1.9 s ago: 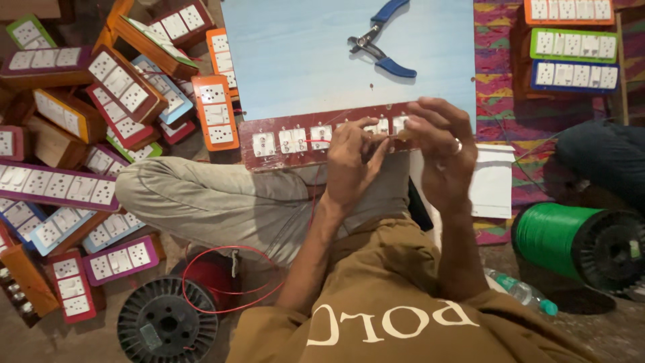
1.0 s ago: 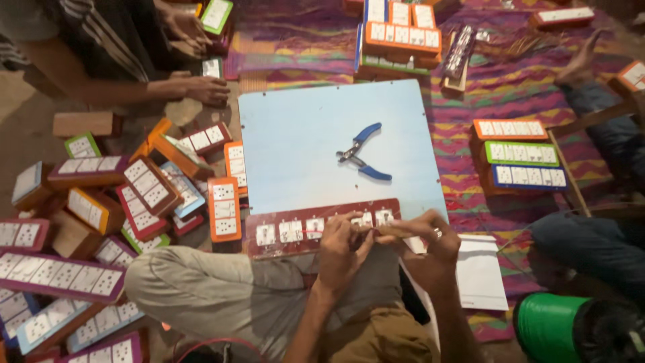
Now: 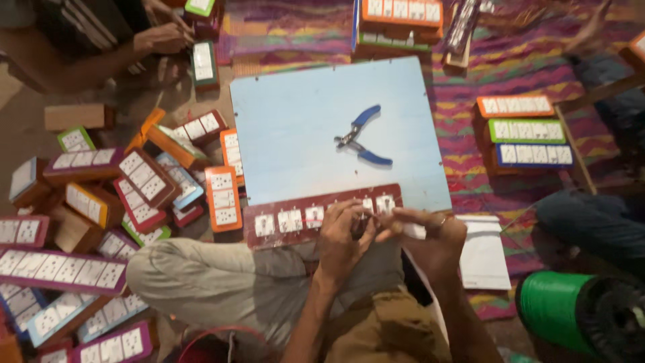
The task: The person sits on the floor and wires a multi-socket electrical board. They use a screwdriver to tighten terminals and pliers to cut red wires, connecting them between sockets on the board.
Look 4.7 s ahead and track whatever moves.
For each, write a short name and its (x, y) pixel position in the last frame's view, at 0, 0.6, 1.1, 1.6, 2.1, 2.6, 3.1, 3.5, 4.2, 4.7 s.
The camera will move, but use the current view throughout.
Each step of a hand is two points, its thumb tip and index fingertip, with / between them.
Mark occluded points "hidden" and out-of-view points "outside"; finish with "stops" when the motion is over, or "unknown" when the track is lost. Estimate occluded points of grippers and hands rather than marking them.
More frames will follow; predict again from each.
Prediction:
blue-handled wire cutter pliers: (355, 139) (355, 139) (355, 139) (355, 139) (355, 139) (355, 139) (355, 139) (355, 139) (360, 140) (439, 164)
yellow-handled screwdriver: (385, 219) (376, 210) (367, 218) (368, 211) (366, 214) (366, 214) (367, 210) (368, 205) (359, 208) (359, 208)
red wire: (227, 328) (284, 360) (289, 353) (293, 342) (291, 346) (287, 346) (290, 330) (293, 326) (295, 351) (274, 350)
left hand: (374, 219)/(364, 208) (364, 214)/(354, 206) (367, 217)/(354, 206) (353, 232)/(354, 210) (354, 230)/(352, 208) (362, 216)/(351, 204) (363, 216)/(351, 210) (362, 213)/(348, 207) (368, 225)/(357, 218) (327, 250)/(321, 245)
right hand: (401, 228)/(397, 199) (388, 200)/(391, 189) (378, 217)/(374, 207) (376, 214)/(375, 209) (368, 214)/(372, 215) (376, 208)/(373, 196) (380, 212)/(373, 196) (376, 214)/(379, 190) (356, 158)/(358, 145) (447, 159)/(430, 160)

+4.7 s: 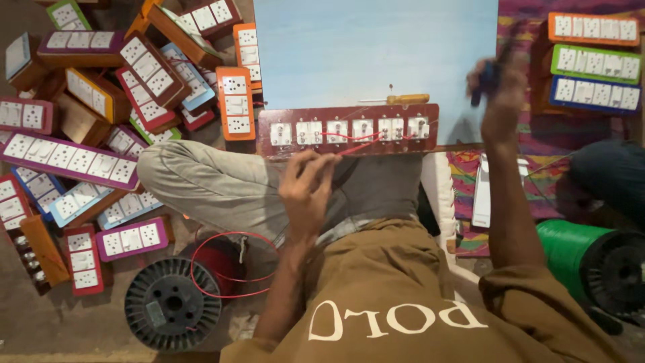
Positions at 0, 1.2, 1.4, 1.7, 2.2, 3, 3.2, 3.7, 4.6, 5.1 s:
blue-handled wire cutter pliers: (490, 75) (374, 181) (374, 181) (374, 180) (391, 170) (414, 155) (415, 156) (398, 57) (400, 49) (400, 49)
yellow-handled screwdriver: (397, 100) (397, 100) (397, 100) (397, 100) (397, 100) (397, 100) (397, 100) (397, 100) (382, 128) (371, 129)
left hand: (339, 161)/(333, 153) (343, 170)/(346, 161) (342, 174)/(346, 164) (344, 172)/(350, 162) (357, 163)/(345, 173) (395, 158)/(378, 139) (407, 149)/(380, 138) (395, 243)/(361, 211) (354, 142)/(342, 133) (353, 143)/(350, 129)
right hand: (498, 73)/(474, 76) (365, 198)/(362, 157) (369, 198)/(364, 159) (370, 197)/(370, 159) (375, 185)/(377, 173) (409, 165)/(415, 131) (412, 162)/(421, 130) (395, 93)/(400, 71) (392, 124)/(413, 102) (366, 143)/(386, 114)

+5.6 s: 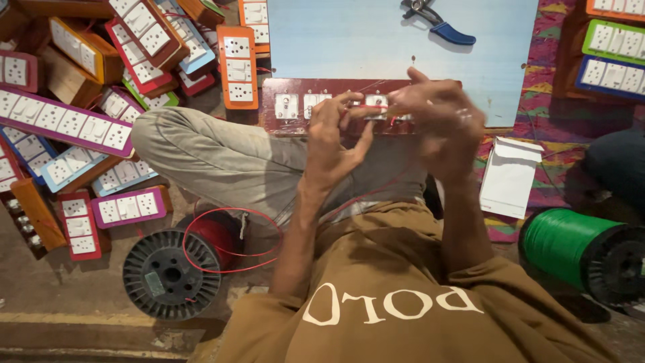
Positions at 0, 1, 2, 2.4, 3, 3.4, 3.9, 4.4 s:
yellow-handled screwdriver: (387, 111) (398, 140) (404, 108) (401, 106) (386, 121) (378, 117) (384, 125) (362, 105)
red wire: (274, 225) (277, 221) (277, 223) (276, 222) (275, 222) (270, 220) (266, 217) (262, 216)
left hand: (372, 125)/(360, 108) (368, 124)/(351, 121) (365, 119)/(361, 105) (372, 125)/(365, 102) (356, 124)/(372, 104) (352, 123)/(364, 102) (360, 118)/(371, 97) (340, 109)/(324, 98)
right hand: (417, 105)/(416, 97) (380, 125)/(385, 117) (402, 108)/(408, 81) (416, 107)/(434, 100) (383, 124)/(385, 112) (379, 124)/(377, 109) (385, 122)/(396, 104) (368, 91)/(368, 74)

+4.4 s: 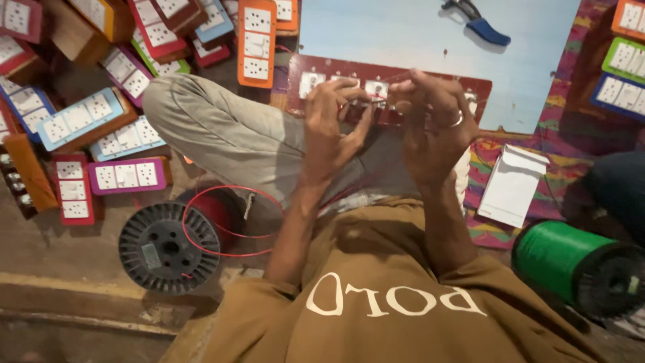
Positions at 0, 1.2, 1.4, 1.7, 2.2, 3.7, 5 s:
blue-handled wire cutter pliers: (474, 17) (474, 17) (474, 17) (474, 17) (474, 17) (478, 25) (380, 158)
yellow-handled screwdriver: (399, 105) (389, 113) (391, 109) (386, 105) (393, 110) (422, 79) (422, 79)
left hand: (371, 107)/(358, 93) (357, 124)/(357, 109) (356, 120)/(359, 108) (355, 119)/(362, 99) (360, 122)/(368, 98) (368, 107)/(364, 99) (354, 154)/(348, 143)
right hand: (408, 92)/(414, 73) (389, 111)/(392, 104) (392, 106)/(389, 104) (393, 102)/(388, 100) (390, 109)/(400, 92) (468, 43)/outside (368, 166)/(379, 146)

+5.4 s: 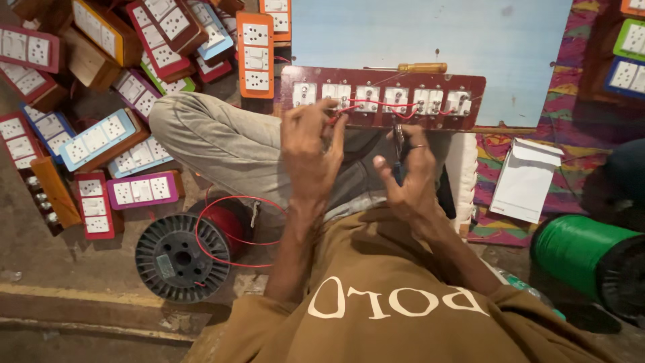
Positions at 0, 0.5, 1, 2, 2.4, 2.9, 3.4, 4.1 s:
blue-handled wire cutter pliers: (398, 153) (394, 121) (395, 119) (423, 6) stops
yellow-handled screwdriver: (411, 69) (411, 69) (411, 69) (425, 65) (407, 111) (387, 124) (381, 124) (380, 103)
left hand: (343, 124)/(334, 110) (354, 101)/(357, 91) (355, 102)/(358, 92) (346, 106)/(331, 105) (359, 108)/(341, 104) (350, 105)/(351, 90) (348, 104)/(349, 90) (362, 110)/(346, 100)
right hand: (378, 156)/(392, 135) (386, 141)/(410, 77) (396, 141)/(402, 84) (447, 51)/(453, 37) (389, 108)/(393, 97) (362, 113)/(375, 114) (368, 110)/(370, 106) (395, 102)/(402, 86)

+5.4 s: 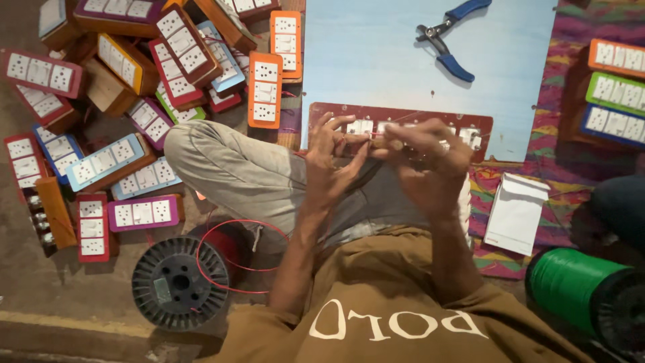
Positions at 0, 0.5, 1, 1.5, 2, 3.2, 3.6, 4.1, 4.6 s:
yellow-handled screwdriver: (383, 143) (383, 138) (374, 139) (368, 146) (361, 137) (369, 135) stops
left hand: (364, 145)/(355, 134) (365, 141)/(346, 144) (357, 141)/(337, 147) (363, 143)/(341, 132) (336, 159)/(347, 135) (353, 141)/(344, 125) (360, 139)/(342, 124) (354, 137)/(343, 131) (352, 141)/(341, 133)
right hand: (381, 145)/(376, 129) (398, 145)/(393, 108) (377, 125)/(386, 108) (355, 146)/(371, 132) (377, 130)/(366, 133) (372, 130)/(362, 123) (378, 130)/(374, 125) (373, 141)/(359, 124) (362, 135)/(360, 122)

